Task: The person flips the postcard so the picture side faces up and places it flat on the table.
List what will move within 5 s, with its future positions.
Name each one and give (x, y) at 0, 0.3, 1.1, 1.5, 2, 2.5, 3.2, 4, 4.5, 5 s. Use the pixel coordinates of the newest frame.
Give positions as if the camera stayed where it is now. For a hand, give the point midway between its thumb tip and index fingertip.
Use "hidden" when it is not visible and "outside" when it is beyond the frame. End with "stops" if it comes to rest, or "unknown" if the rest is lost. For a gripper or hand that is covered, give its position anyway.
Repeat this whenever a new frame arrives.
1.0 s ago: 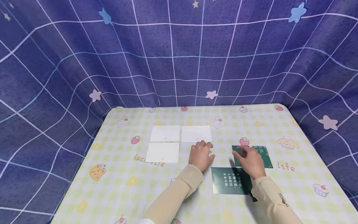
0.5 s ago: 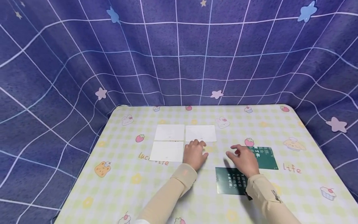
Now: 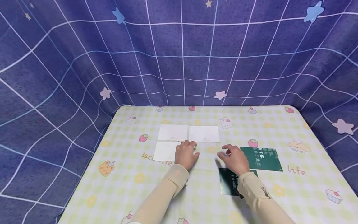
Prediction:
left hand: (194, 149) (187, 149) (174, 148) (168, 148) (159, 147) (156, 148) (156, 149) (157, 148) (157, 150) (155, 154)
right hand: (217, 152) (210, 153) (197, 154) (193, 154) (187, 153) (184, 153) (181, 154) (181, 156) stops

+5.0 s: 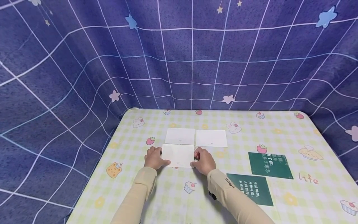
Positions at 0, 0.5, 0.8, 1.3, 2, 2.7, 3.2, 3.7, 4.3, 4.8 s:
blue postcard with white back: (178, 156) (177, 155) (177, 155) (180, 154) (191, 150) (200, 149) (206, 150) (211, 151) stops
left hand: (162, 157) (161, 155) (161, 155) (163, 153) (172, 149) (180, 148) (185, 149) (189, 150) stops
right hand: (189, 161) (188, 158) (187, 160) (190, 158) (202, 155) (211, 154) (217, 155) (221, 156) (228, 153) (222, 152)

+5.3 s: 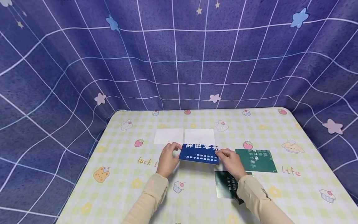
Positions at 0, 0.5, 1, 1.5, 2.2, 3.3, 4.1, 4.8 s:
blue postcard with white back: (199, 154) (202, 152) (207, 150) (211, 149) (217, 152) (218, 158) stops
left hand: (177, 153) (178, 152) (188, 151) (192, 151) (198, 154) (199, 160) (198, 160) (193, 152)
right hand: (212, 153) (215, 151) (220, 150) (223, 151) (228, 154) (228, 159) (228, 160) (227, 155)

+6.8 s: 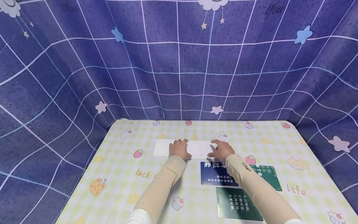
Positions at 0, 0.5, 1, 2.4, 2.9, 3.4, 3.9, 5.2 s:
red postcard with white back: (200, 149) (200, 149) (201, 149) (201, 148) (201, 147) (202, 147) (204, 146) (211, 151)
left hand: (186, 149) (186, 149) (186, 149) (184, 149) (184, 151) (185, 150) (187, 149) (192, 153)
right hand: (206, 148) (207, 148) (209, 148) (210, 146) (210, 151) (211, 151) (214, 148) (223, 153)

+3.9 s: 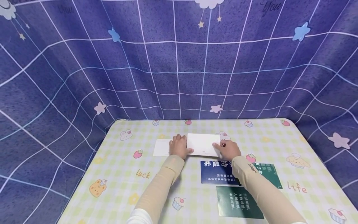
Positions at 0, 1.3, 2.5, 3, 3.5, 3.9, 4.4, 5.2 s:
red postcard with white back: (204, 145) (210, 150) (214, 155) (217, 155) (217, 160) stops
left hand: (186, 148) (192, 153) (194, 158) (194, 156) (195, 158) (194, 160) (194, 161) (198, 161)
right hand: (214, 148) (223, 152) (228, 158) (234, 157) (227, 158) (228, 160) stops

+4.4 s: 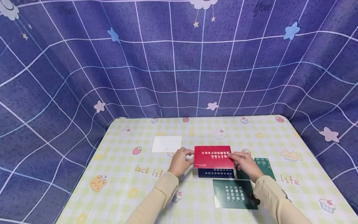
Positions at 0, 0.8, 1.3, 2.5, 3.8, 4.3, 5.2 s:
red postcard with white back: (214, 157) (214, 155) (218, 153) (232, 145) (246, 141) (250, 142) (248, 145)
left hand: (191, 156) (194, 156) (198, 154) (212, 147) (226, 144) (229, 145) (229, 146)
right hand: (224, 156) (225, 156) (229, 155) (241, 147) (256, 143) (260, 144) (258, 147)

